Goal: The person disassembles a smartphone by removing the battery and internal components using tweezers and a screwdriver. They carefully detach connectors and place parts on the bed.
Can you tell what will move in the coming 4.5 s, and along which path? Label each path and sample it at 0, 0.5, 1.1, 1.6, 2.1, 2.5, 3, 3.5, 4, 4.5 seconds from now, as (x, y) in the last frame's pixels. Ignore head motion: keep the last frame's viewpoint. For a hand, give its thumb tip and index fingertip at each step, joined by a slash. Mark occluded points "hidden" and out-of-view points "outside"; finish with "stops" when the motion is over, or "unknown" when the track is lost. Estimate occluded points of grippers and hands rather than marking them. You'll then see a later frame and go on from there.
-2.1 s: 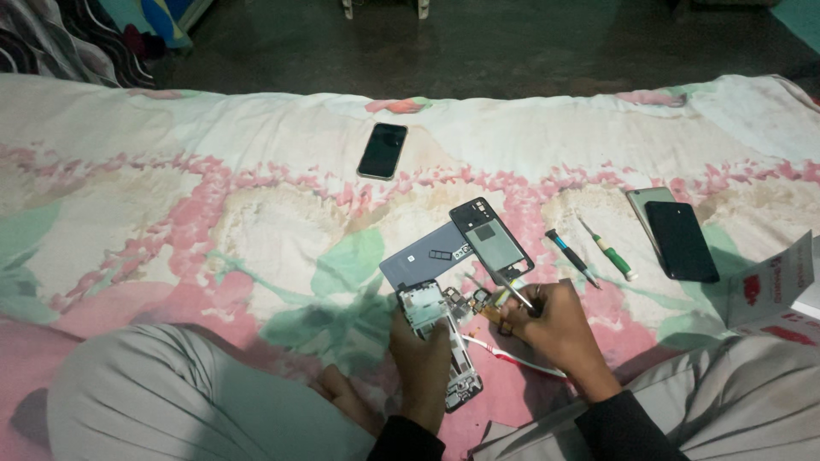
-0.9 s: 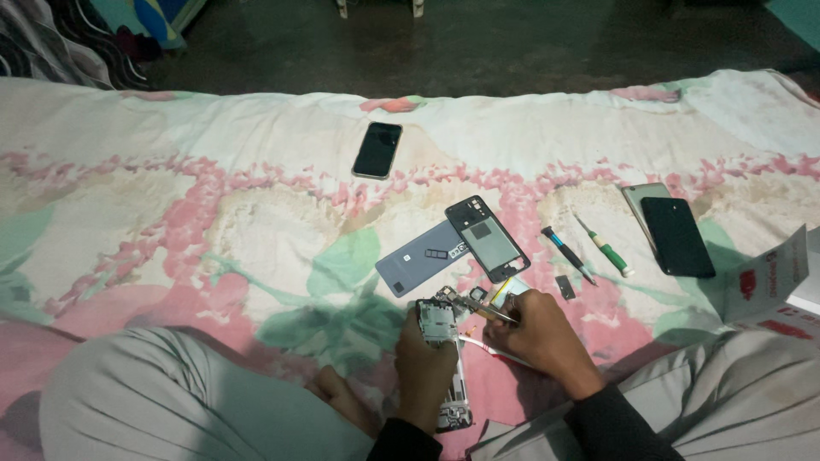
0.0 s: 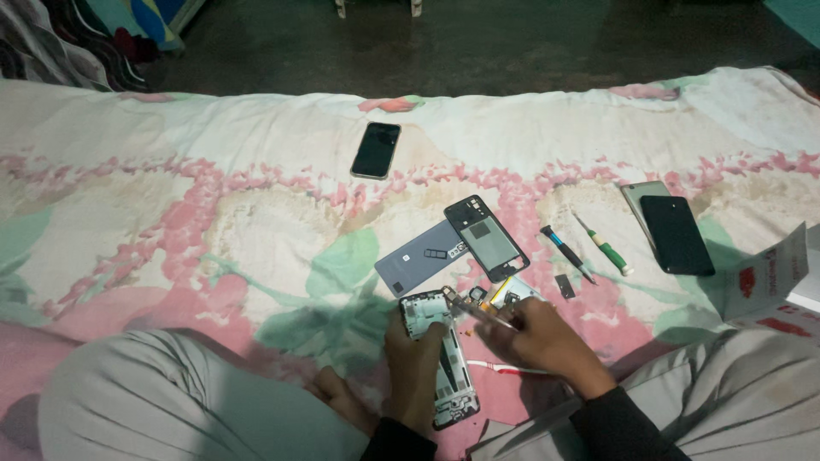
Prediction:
opened smartphone chassis: (442, 359) (462, 359) (466, 364) (466, 365) (469, 366) (470, 367) (472, 368) (475, 372) stops
metal tweezers: (486, 316) (531, 270) (533, 273) (526, 282) (543, 283) (544, 285) (550, 292) (548, 278) stops
left hand: (439, 326)/(429, 306) (462, 322)/(462, 310) (469, 326)/(467, 316) (469, 317)/(465, 311) (470, 314)/(468, 314) (471, 313)/(468, 313) (470, 311)/(465, 306) (475, 310)/(469, 306) (485, 313)/(476, 318) (487, 313)/(478, 317)
right hand: (487, 334)/(503, 343) (516, 276)/(508, 289) (512, 277)/(512, 273) (494, 296)/(500, 288) (506, 287)/(518, 288) (503, 289)/(515, 290) (502, 291)/(516, 297) (504, 288)/(519, 286) (516, 285)/(525, 281) (517, 287)/(528, 286)

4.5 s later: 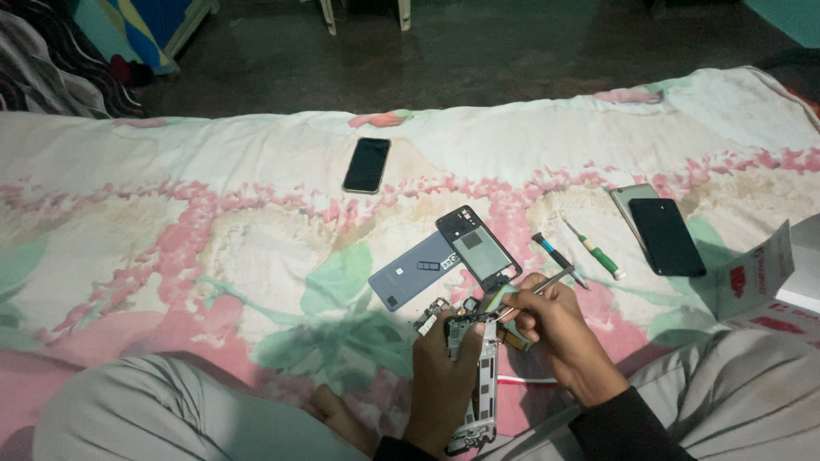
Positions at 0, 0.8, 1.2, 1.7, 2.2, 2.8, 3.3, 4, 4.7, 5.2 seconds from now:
opened smartphone chassis: (474, 384) (470, 381) (469, 380) (465, 377) (436, 371) (440, 375) (448, 374) (446, 372) (448, 368) (438, 351)
metal tweezers: (536, 291) (535, 267) (475, 307) (504, 299) (492, 313) (497, 308) hidden hidden hidden (492, 343)
left hand: (480, 325)/(472, 329) (468, 320)/(464, 319) (463, 319)/(461, 318) (448, 317)/(451, 318) (405, 318)/(410, 319) (409, 321)/(415, 320) (410, 322)/(422, 317) (408, 325)/(420, 320) (422, 319)/(421, 320) (424, 317)/(420, 323)
right hand: (510, 298)/(521, 296) (515, 274)/(520, 314) (481, 318)/(477, 304) (496, 311)/(498, 309) (489, 332)/(502, 332) (485, 324)/(495, 328) (494, 379)/(496, 390) (503, 392)/(505, 392) (517, 353)/(519, 345) (496, 371)/(492, 350)

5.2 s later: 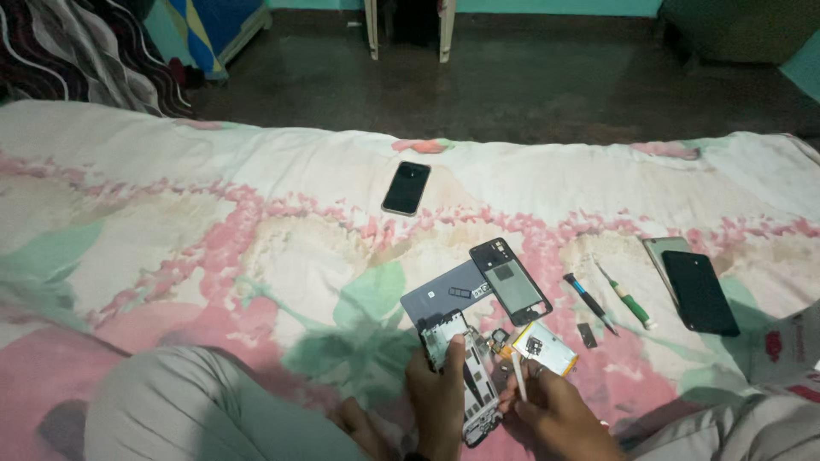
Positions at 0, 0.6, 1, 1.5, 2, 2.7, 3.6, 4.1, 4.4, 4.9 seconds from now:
opened smartphone chassis: (466, 378) (466, 380) (467, 384) (483, 391) (492, 398) (500, 404) (508, 409) (511, 415) (517, 398) (508, 406)
metal tweezers: (519, 376) (541, 402) (546, 411) (589, 371) (596, 365) (610, 366) (601, 367) (600, 367) (601, 362) (605, 363)
left hand: (456, 342)/(449, 347) (454, 338)/(448, 341) (455, 342)/(447, 338) (480, 348)/(476, 340) (495, 355)/(489, 343) (509, 366)/(499, 356) (522, 376)/(487, 347) (529, 381)/(508, 370) (535, 387)/(517, 367) (523, 376)/(513, 373)
right hand: (522, 406)/(519, 384) (531, 410)/(533, 403) (548, 428)/(543, 417) (570, 391)/(565, 378) (577, 387)/(568, 371) (567, 364)/(568, 356) (554, 364)/(562, 356) (554, 366)/(562, 377) (557, 364)/(564, 377) (562, 362)/(567, 371)

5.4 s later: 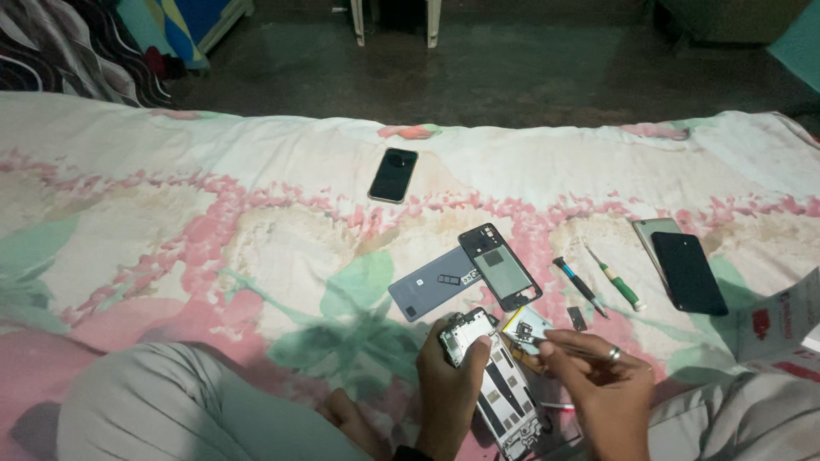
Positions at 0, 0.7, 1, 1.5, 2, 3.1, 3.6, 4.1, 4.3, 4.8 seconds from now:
opened smartphone chassis: (493, 383) (497, 385) (497, 385) (502, 382) (494, 376) (505, 344) stops
metal tweezers: (570, 351) (560, 362) (549, 372) (563, 358) (564, 365) (535, 344) (523, 345) stops
right hand: (548, 351)/(551, 335) (527, 358)/(527, 345) (524, 366)/(520, 351) (524, 356)/(522, 343) (530, 357)/(537, 333) (538, 351)/(542, 335) (528, 355)/(535, 335) (527, 353)/(538, 331) (527, 353)/(539, 331) (524, 357)/(534, 337)

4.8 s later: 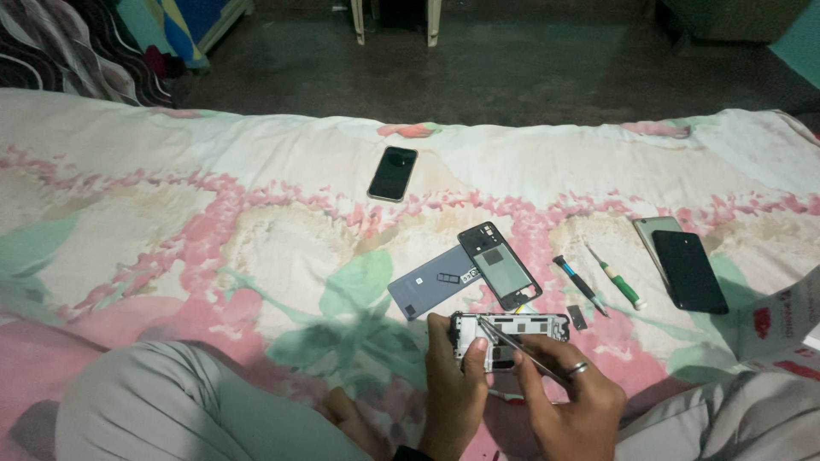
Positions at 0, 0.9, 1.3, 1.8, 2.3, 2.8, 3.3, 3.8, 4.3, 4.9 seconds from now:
opened smartphone chassis: (510, 343) (509, 357) (502, 338) (500, 325) (504, 326) (502, 325) (505, 320) (506, 315) stops
metal tweezers: (525, 351) (547, 347) (552, 348) (507, 359) (510, 357) (510, 360) (501, 358) (498, 354) (487, 345) (485, 347)
left hand: (477, 337)/(463, 327) (484, 336)/(470, 329) (477, 331)/(449, 317) (480, 346)/(463, 311) (482, 351)/(469, 313) (486, 352)/(469, 318) (466, 336)/(464, 316) (463, 336)/(462, 313) stops
right hand: (526, 357)/(535, 338) (540, 348)/(544, 336) (543, 352)/(548, 335) (514, 371)/(513, 350) (514, 364)/(515, 350) (511, 364)/(511, 347) (502, 364)/(508, 351) (498, 362)/(502, 350) (494, 359)/(500, 348) (491, 360)/(496, 347)

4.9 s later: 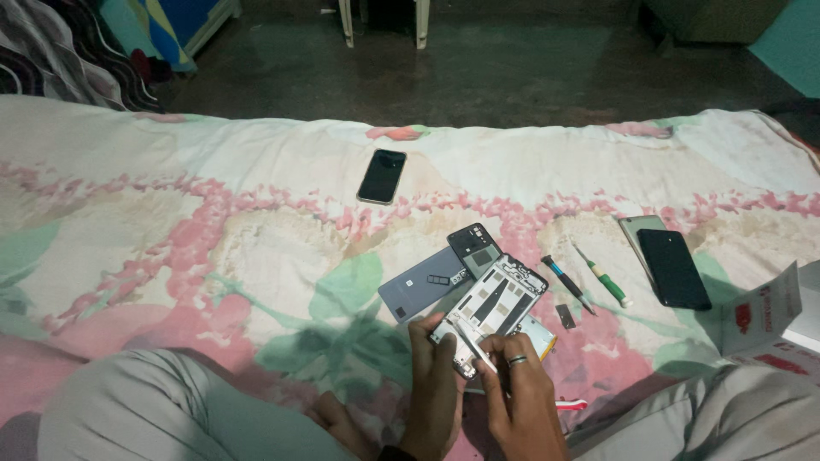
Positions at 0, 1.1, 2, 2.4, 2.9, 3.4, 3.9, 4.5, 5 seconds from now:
opened smartphone chassis: (489, 315) (486, 316) (486, 323) (486, 323) (488, 325) (490, 328) (492, 331) (457, 315) (497, 319)
metal tweezers: (475, 348) (481, 356) (488, 349) (488, 348) (497, 348) (495, 346) (494, 347) (536, 353) hidden
left hand: (449, 339)/(447, 317) (450, 339)/(448, 318) (455, 343)/(451, 322) (456, 345)/(452, 323) (459, 345)/(454, 322) (461, 348)/(457, 323) (459, 351)/(460, 322) (432, 339)/(427, 317) (463, 347)/(467, 324)
right hand: (482, 362)/(487, 349) (484, 365)/(489, 353) (495, 360)/(494, 347) (497, 361)/(494, 345) (500, 356)/(501, 343) (506, 357)/(500, 338) (504, 357)/(502, 339) (547, 366)/(546, 352) (527, 346)/(529, 320)

